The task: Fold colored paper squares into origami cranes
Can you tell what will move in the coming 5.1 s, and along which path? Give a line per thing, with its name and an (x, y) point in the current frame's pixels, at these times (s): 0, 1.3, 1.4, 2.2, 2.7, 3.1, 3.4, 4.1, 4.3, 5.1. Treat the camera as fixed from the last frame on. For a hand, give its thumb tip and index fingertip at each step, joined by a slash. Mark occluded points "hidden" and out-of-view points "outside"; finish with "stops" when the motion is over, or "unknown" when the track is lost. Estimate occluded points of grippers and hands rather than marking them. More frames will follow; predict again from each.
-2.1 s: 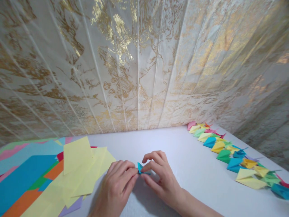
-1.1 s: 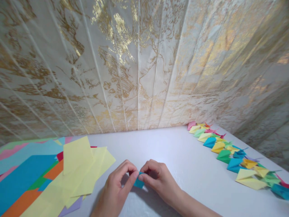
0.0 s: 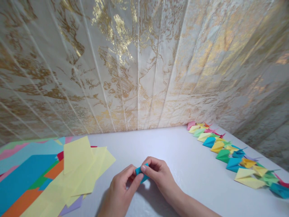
left hand: (142, 173)/(138, 183) (142, 175)/(138, 188) (141, 173)/(137, 188) (128, 183)/(146, 175) (125, 192)/(139, 185) (123, 194)/(140, 190) (127, 192)/(141, 189) (126, 192)/(143, 186) (130, 194)/(143, 187) (129, 194)/(143, 186)
right hand: (140, 167)/(143, 174) (143, 163)/(145, 168) (143, 162)/(143, 162) (151, 177)/(143, 177) (146, 183)/(145, 181) (145, 177)/(145, 178) (144, 176)/(143, 177) (144, 176)/(143, 177) (145, 176)/(143, 177) (151, 171)/(144, 166)

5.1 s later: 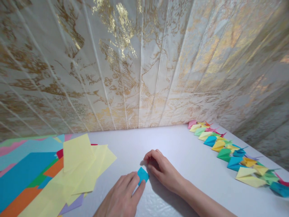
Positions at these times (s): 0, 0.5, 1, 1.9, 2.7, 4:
left hand: (130, 192)/(144, 184) (131, 195)/(146, 180) (135, 186)/(142, 183) (137, 184)/(138, 186) (134, 174)/(136, 183) (137, 174)/(136, 181)
right hand: (153, 169)/(145, 164) (148, 181)/(144, 167) (151, 185)/(141, 176) (147, 182)/(141, 185) (152, 185)/(142, 191) (152, 188)/(140, 189)

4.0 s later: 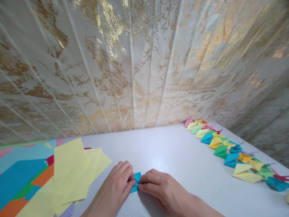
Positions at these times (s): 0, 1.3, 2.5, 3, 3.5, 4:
left hand: (133, 178)/(132, 185) (134, 181)/(138, 183) (133, 180)/(135, 182) (132, 180)/(136, 181) (132, 179)/(140, 177) (131, 181)/(139, 180)
right hand: (148, 192)/(136, 194) (153, 190)/(137, 192) (145, 198)/(137, 197) (146, 198)/(137, 199) (148, 197)/(137, 197) (154, 196)/(143, 204)

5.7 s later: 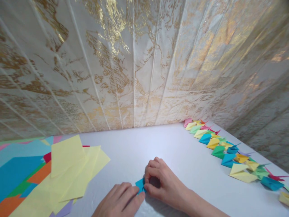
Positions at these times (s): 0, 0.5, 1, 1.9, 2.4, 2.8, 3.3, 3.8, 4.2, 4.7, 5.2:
small blue folded origami paper: (140, 186) (141, 187) (142, 186) (139, 189) (138, 193) (138, 196) (138, 194) (138, 191) (138, 192) (138, 191) (136, 190)
right hand: (147, 186)/(147, 187) (149, 186)/(148, 186) (150, 190)/(144, 181) (152, 189)/(144, 197) (156, 198)/(152, 209) (150, 200)/(142, 208) (149, 202)/(142, 210) (150, 206)/(142, 211) (149, 205)/(143, 212) (147, 207)/(141, 211) (144, 208)/(138, 209)

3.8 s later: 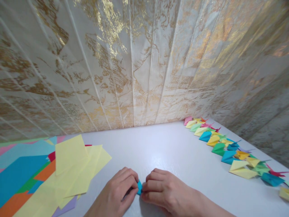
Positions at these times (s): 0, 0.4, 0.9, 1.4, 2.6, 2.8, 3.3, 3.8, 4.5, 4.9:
small blue folded origami paper: (139, 187) (139, 188) (139, 187) (137, 186) (139, 192) (136, 187) (126, 183) (129, 172) (133, 178) (134, 179)
left hand: (135, 186)/(135, 196) (132, 186)/(134, 195) (131, 186)/(133, 195) (131, 187)/(135, 188) (132, 189)/(139, 191) (131, 185)/(134, 191) (125, 176)/(122, 186) (125, 170)/(125, 175) (133, 179)/(135, 174) (134, 178)/(135, 172)
right hand: (150, 201)/(143, 206) (150, 200)/(144, 207) (148, 202)/(142, 206) (145, 203)/(139, 204) (146, 200)/(137, 193) (141, 189)/(137, 189) (130, 181)/(133, 190) (134, 174)/(132, 181) (135, 177)/(135, 181) (134, 178)/(135, 182)

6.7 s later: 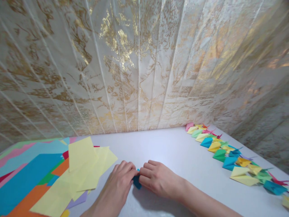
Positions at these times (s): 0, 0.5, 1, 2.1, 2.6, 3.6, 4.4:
left hand: (131, 178)/(139, 182) (136, 180)/(141, 184) (135, 175)/(139, 181) (138, 169)/(139, 175) (136, 169)/(140, 175) (135, 174)/(138, 177) (136, 171)/(140, 176)
right hand: (140, 182)/(143, 186) (146, 177)/(145, 181) (151, 173)/(145, 174) (143, 173)/(143, 172) (141, 179)/(142, 171) (146, 176)/(148, 179) (146, 175)/(145, 177)

